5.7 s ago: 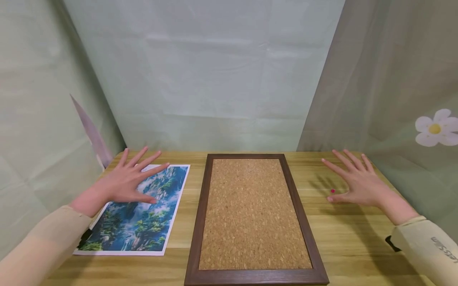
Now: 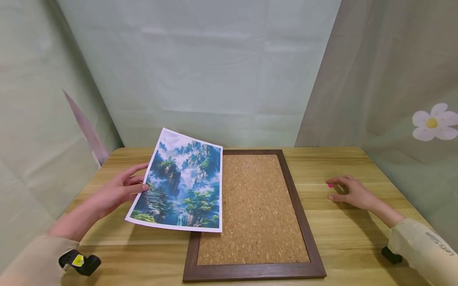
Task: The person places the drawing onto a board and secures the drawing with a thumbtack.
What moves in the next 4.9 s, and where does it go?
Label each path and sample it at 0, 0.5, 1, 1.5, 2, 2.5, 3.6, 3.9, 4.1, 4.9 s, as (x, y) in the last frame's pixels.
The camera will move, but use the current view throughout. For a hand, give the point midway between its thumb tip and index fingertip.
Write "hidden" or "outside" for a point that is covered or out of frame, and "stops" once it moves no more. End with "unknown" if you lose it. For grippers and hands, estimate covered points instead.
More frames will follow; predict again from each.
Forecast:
pink thumbtack: (330, 185) (330, 185) (330, 185) (275, 183) (268, 186) (259, 187) (250, 183) (243, 174) (235, 167) (200, 143)
right hand: (321, 190) (304, 194) (289, 188) (282, 189) (275, 187) (268, 186) (260, 180) (254, 173) (247, 165) (215, 142)

